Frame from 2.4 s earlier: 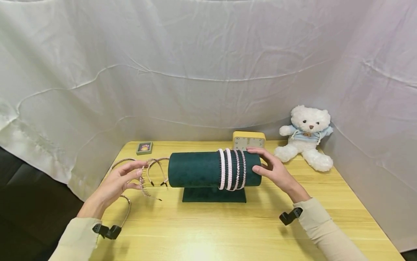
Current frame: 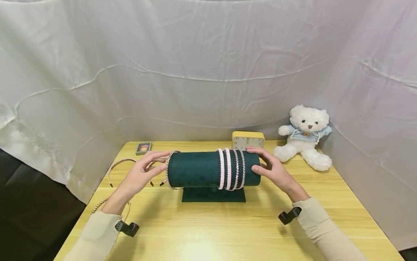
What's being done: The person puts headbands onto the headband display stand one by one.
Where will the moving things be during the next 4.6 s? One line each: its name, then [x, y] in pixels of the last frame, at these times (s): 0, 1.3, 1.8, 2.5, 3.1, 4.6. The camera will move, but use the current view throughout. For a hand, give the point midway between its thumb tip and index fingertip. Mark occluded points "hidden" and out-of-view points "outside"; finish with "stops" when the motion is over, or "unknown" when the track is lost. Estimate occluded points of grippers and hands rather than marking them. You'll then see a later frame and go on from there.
pink beaded headband: [167, 167] [178, 169] [184, 169] [193, 169] [200, 169] [205, 169]
left hand: [169, 160] [180, 162] [187, 163] [195, 163] [203, 160] [197, 159]

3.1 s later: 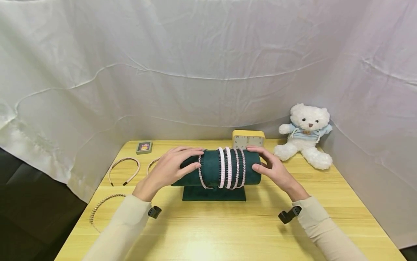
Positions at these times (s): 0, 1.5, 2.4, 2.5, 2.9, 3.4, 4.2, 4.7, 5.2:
pink beaded headband: [106, 199] [106, 199] [106, 199] [106, 199] [106, 199] [106, 199] [114, 195] [113, 194] [107, 195]
left hand: [204, 159] [197, 158] [148, 163] [144, 165] [129, 174] [120, 187] [118, 197] [117, 195] [114, 192]

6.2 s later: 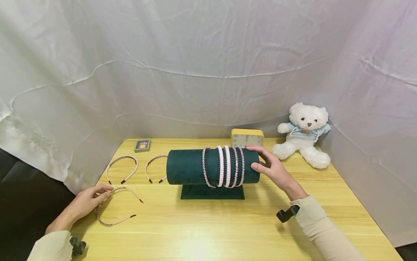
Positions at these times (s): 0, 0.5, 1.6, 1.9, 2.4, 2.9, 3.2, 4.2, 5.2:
pink beaded headband: [106, 196] [103, 199] [104, 198] [104, 196] [110, 191] [118, 187] [124, 179] [153, 168] [168, 167]
left hand: [114, 191] [112, 190] [111, 191] [111, 186] [116, 182] [122, 174] [131, 167] [159, 156] [173, 154]

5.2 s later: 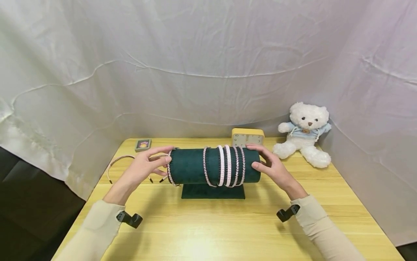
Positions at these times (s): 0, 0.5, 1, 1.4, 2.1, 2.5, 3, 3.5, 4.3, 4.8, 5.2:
pink beaded headband: [169, 166] [168, 166] [171, 166] [178, 166] [185, 166] [187, 166] [194, 166] stops
left hand: [173, 154] [171, 156] [174, 156] [181, 155] [187, 156] [189, 158] [197, 157] [199, 157] [177, 151] [157, 152] [151, 159]

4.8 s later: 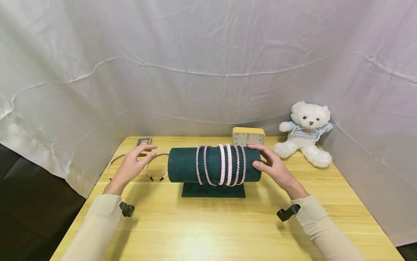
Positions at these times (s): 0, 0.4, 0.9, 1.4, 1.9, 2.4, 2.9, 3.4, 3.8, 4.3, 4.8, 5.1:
light pink toothed headband: [157, 155] [157, 155] [157, 155] [154, 157] [153, 161] [152, 163] [151, 165] [150, 166] [149, 167] [147, 168] [144, 169] [141, 170]
left hand: [157, 150] [151, 158] [152, 167] [152, 169] [152, 173] [152, 171] [153, 171] [153, 170] [154, 171] [151, 167] stops

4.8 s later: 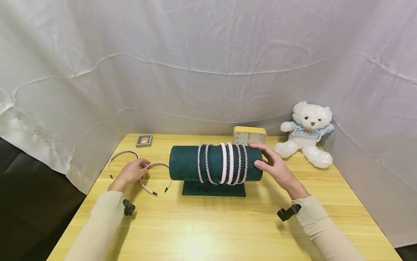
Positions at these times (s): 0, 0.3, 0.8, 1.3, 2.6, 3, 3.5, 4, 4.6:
light pink toothed headband: [147, 167] [143, 167] [139, 169] [137, 172] [135, 176] [134, 175] [138, 172] [142, 167] [151, 161]
left hand: [150, 167] [149, 166] [146, 165] [143, 167] [142, 172] [140, 170] [144, 165] [148, 160] [156, 153]

